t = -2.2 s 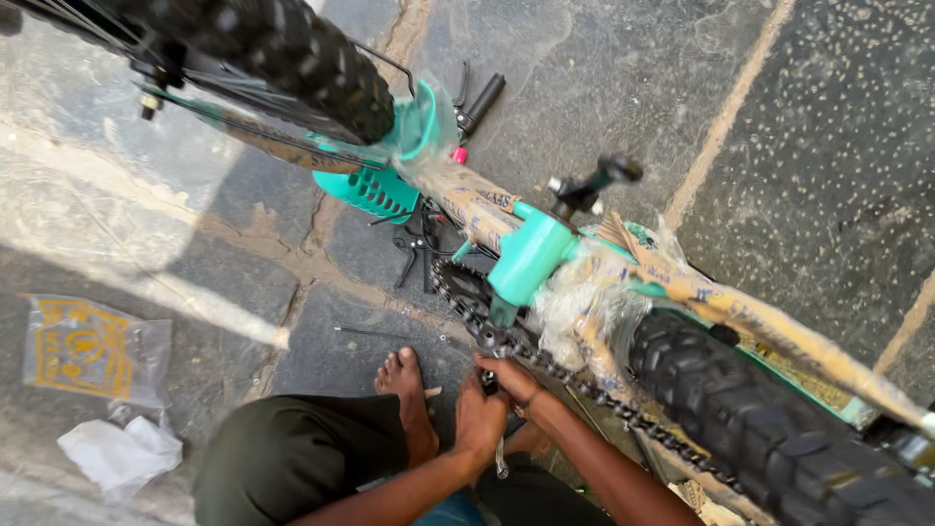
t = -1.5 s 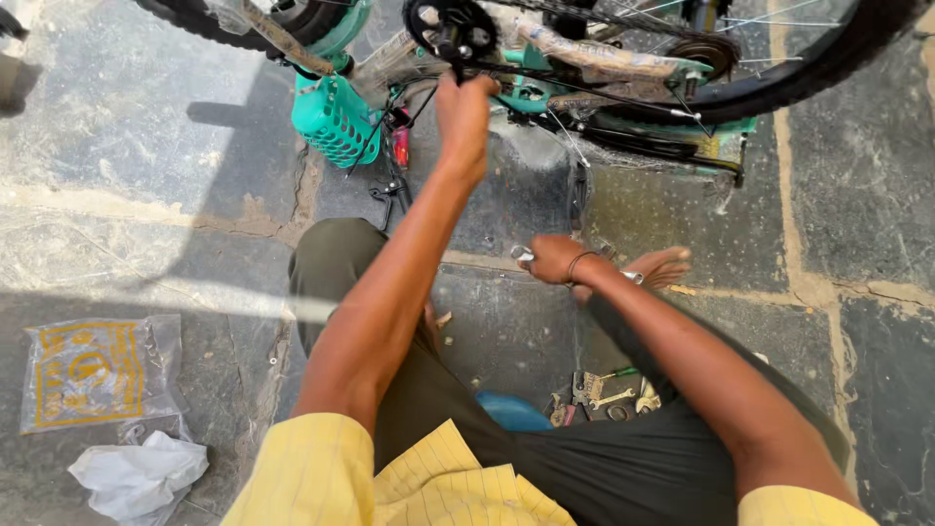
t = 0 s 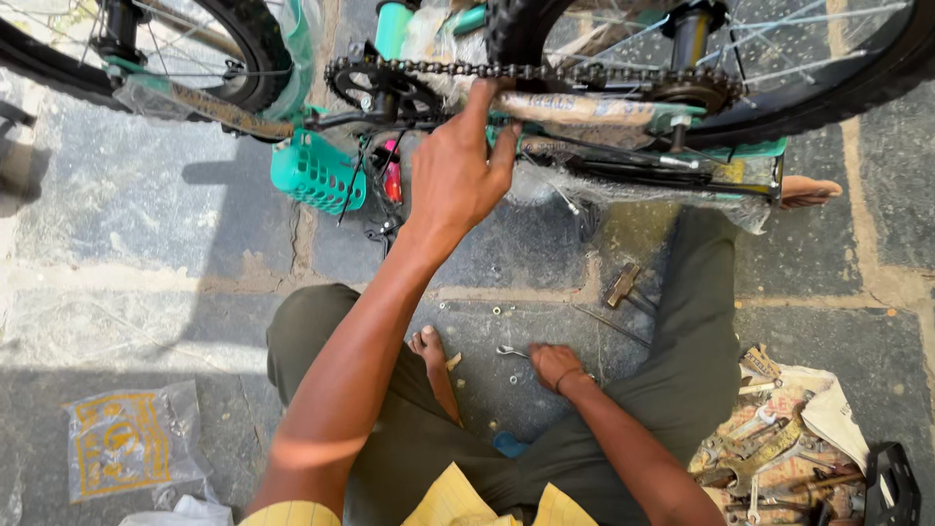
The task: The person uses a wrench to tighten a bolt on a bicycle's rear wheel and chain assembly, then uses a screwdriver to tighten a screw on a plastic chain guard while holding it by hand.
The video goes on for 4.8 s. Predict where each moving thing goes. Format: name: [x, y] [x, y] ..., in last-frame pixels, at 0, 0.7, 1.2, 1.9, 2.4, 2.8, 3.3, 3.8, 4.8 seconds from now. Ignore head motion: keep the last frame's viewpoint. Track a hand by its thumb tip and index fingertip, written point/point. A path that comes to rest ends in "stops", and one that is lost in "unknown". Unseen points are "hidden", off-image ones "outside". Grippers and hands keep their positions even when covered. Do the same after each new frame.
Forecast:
silver ring wrench: [541, 359] [837, 233] [829, 153] [814, 207] [810, 219] [774, 215] [744, 205] [762, 210] [731, 177]
black bicycle crank and chainring: [383, 91] [383, 91] [383, 91] [383, 91] [383, 91] [383, 91] [383, 91] [383, 91] [393, 131]
bicycle wheel with sprocket: [694, 44] [694, 44] [694, 44] [694, 44] [694, 44] [694, 44] [694, 44] [694, 44] [664, 83]
left hand: [513, 137]/[502, 87] [516, 138]/[505, 102] [552, 152]/[502, 113] [564, 172]/[502, 138] [570, 175]/[512, 139] [557, 166]/[501, 142] [545, 167]/[490, 131] [571, 182]/[509, 163] [392, 119]/[357, 109]
right hand: [541, 366]/[534, 359] [799, 226]/[809, 208] [787, 175]/[843, 138] [782, 210]/[823, 210] [751, 201]/[800, 222] [742, 209]/[769, 211] [707, 205]/[751, 173] [732, 204]/[764, 212] [707, 186]/[730, 185]

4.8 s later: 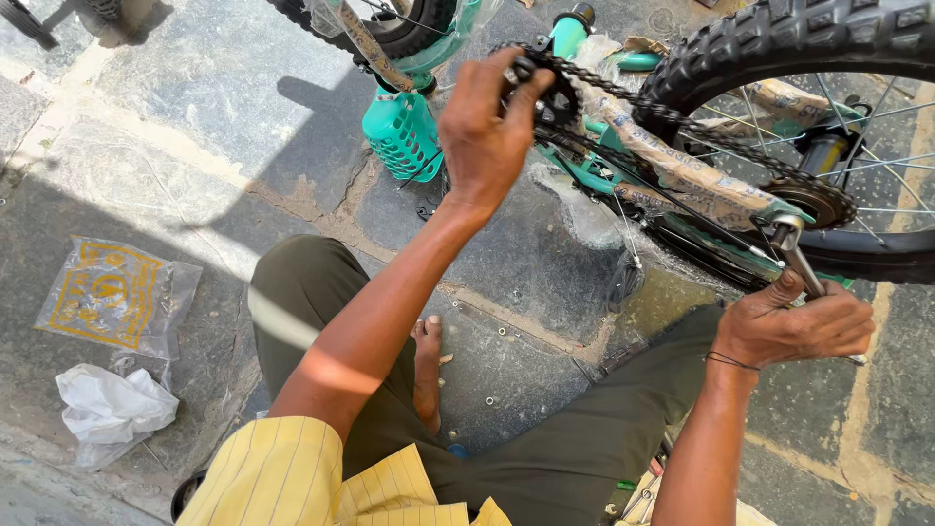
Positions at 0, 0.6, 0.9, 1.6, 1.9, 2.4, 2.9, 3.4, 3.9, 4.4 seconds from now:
silver ring wrench: [814, 286] [816, 286] [815, 282] [829, 303] [571, 351] [498, 367] [515, 364] [531, 361] [549, 358] [549, 358]
bicycle wheel with sprocket: [821, 158] [823, 152] [815, 151] [819, 146] [836, 166] [834, 178] hidden hidden hidden hidden
left hand: [538, 80]/[511, 55] [532, 140]/[505, 142] [517, 84]/[505, 55] [467, 97]/[463, 108] [468, 102]/[470, 79] [398, 65]/[408, 62] [114, 345]/[103, 336] [142, 338]/[134, 335] [450, 276]/[451, 265] [412, 176]/[410, 168]
right hand: [788, 283]/[805, 295] [793, 279]/[808, 288] [787, 276]/[807, 290] [790, 293]/[819, 299] [544, 338]/[565, 352] [522, 352]/[528, 352] [529, 372]/[531, 365] [583, 363]/[592, 364] outside outside

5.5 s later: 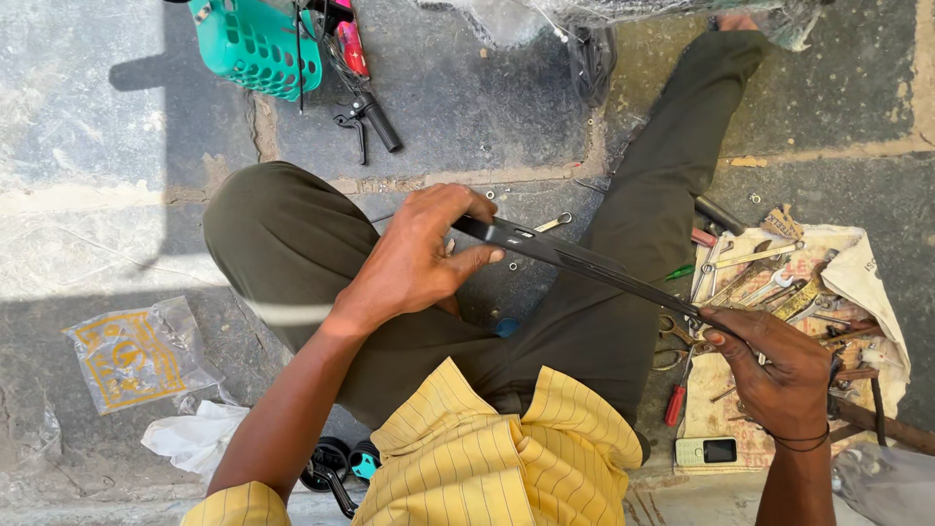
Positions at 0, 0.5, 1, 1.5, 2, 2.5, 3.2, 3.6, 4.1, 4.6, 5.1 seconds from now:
black plastic chain guard: [584, 263] [572, 181] [700, 215] [787, 349] [685, 355] [678, 352] [616, 236] [700, 269] [679, 263] [529, 198] [499, 181]
green-handled screwdriver: [676, 273] [676, 273] [713, 263] [892, 452] [718, 442] [701, 429] hidden hidden hidden hidden hidden
left hand: [498, 256]/[484, 223] [409, 221]/[383, 212] [505, 306]/[506, 247] [625, 407]/[655, 360] [595, 432]/[616, 392] [597, 434]/[609, 398] [474, 312]/[492, 267] [474, 288]/[550, 267] [523, 231]/[519, 223] [495, 243]/[494, 240] [415, 93]/[416, 91]
right hand: [707, 331]/[709, 308] [750, 341]/[760, 344] [709, 263]/[717, 264] outside/[862, 477] [743, 465]/[704, 471] [725, 447]/[690, 460] [740, 297]/[731, 308] [790, 264]/[732, 212] [693, 310]/[689, 293] [530, 181]/[542, 180] [525, 174]/[519, 184]

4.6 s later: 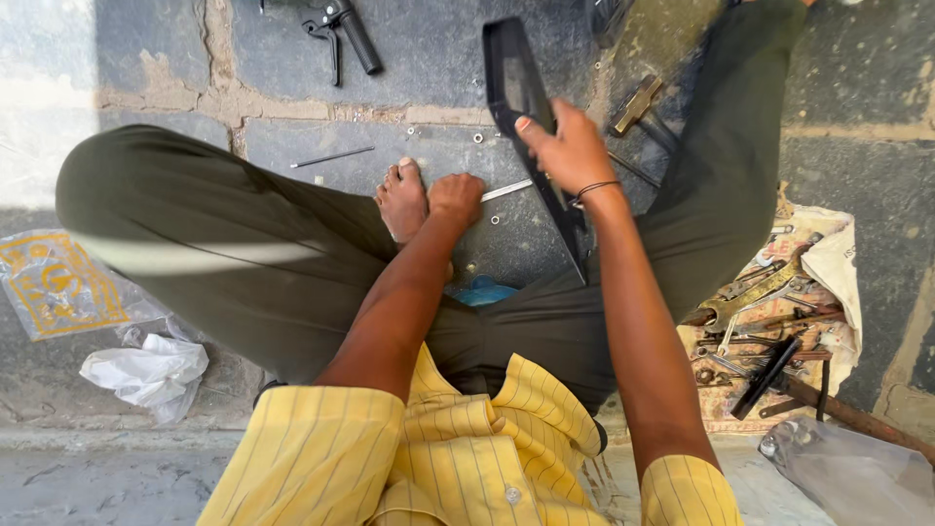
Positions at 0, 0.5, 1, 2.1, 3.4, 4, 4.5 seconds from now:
black plastic chain guard: [535, 143] [505, 114] [470, 134] [464, 156] [489, 143] stops
pink-handled screwdriver: [636, 172] [636, 172] [636, 172] [636, 172] [636, 172] [659, 151] [622, 56]
left hand: [474, 191]/[473, 188] outside [153, 181]/[128, 168] [273, 176]/[255, 160] [332, 185]/[311, 170] [109, 144]/[140, 148] [431, 7]/[451, 15]
right hand: [523, 126]/[535, 126] [517, 117]/[509, 128] [485, 152]/[484, 148] [468, 180]/[480, 155] [498, 196]/[501, 158] [607, 111]/[613, 89] [549, 190]/[571, 164]

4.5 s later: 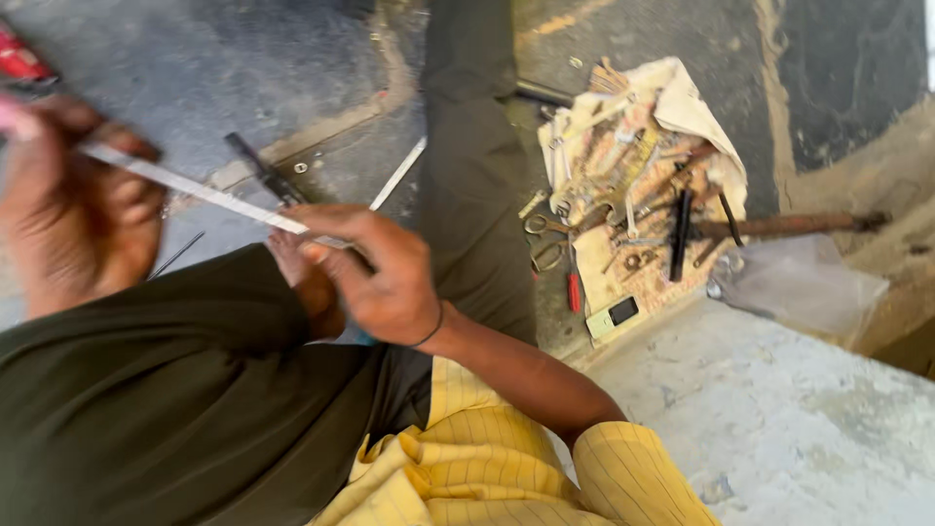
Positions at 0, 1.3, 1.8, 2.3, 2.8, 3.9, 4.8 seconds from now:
black plastic chain guard: [275, 181] [286, 242] [294, 240] [295, 239] stops
pink-handled screwdriver: [146, 169] outside [1, 299] [30, 280] [27, 287] [22, 258] [35, 257]
pink-handled pliers: hidden [547, 143] [351, 173] [286, 197] [257, 199] [290, 163] [277, 140]
left hand: [68, 142]/[123, 124] [242, 204]/[222, 191] [280, 200]/[250, 183] [286, 198]/[254, 174] [274, 191]/[238, 156] [263, 181]/[230, 168] [271, 182]/[241, 173]
right hand: [305, 248]/[308, 214] [545, 172]/[541, 154] [373, 249]/[377, 206] [331, 258]/[316, 222] [317, 236]/[243, 197] [341, 209]/[295, 156] [327, 200]/[286, 145]

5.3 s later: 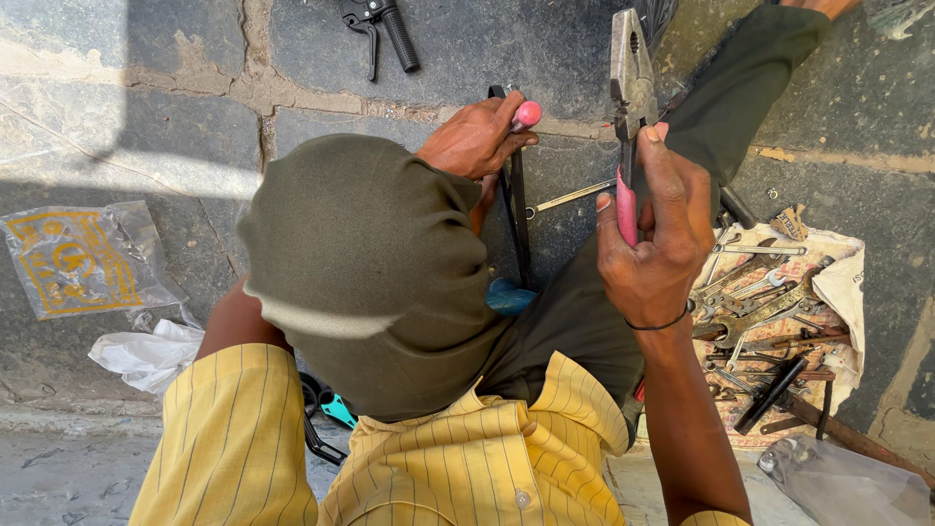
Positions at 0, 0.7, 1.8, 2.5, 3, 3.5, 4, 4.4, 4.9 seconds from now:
pink-handled pliers: [631, 124] [632, 129] [630, 111] [618, 111] [609, 119] [630, 101] [627, 106] [642, 102] [637, 105]
left hand: [536, 139]/[517, 117] [537, 140]/[515, 117] [535, 143]/[516, 114] [533, 128]/[511, 100] [533, 135]/[515, 106] [532, 127]/[515, 91] [536, 131]/[516, 102] stops
right hand: [617, 201]/[653, 138] [617, 195]/[652, 131] [607, 178]/[649, 118] [604, 183]/[637, 122] [598, 189]/[626, 122] [612, 167]/[634, 106] [614, 173]/[644, 118] [620, 171]/[664, 112] [616, 169]/[659, 111]

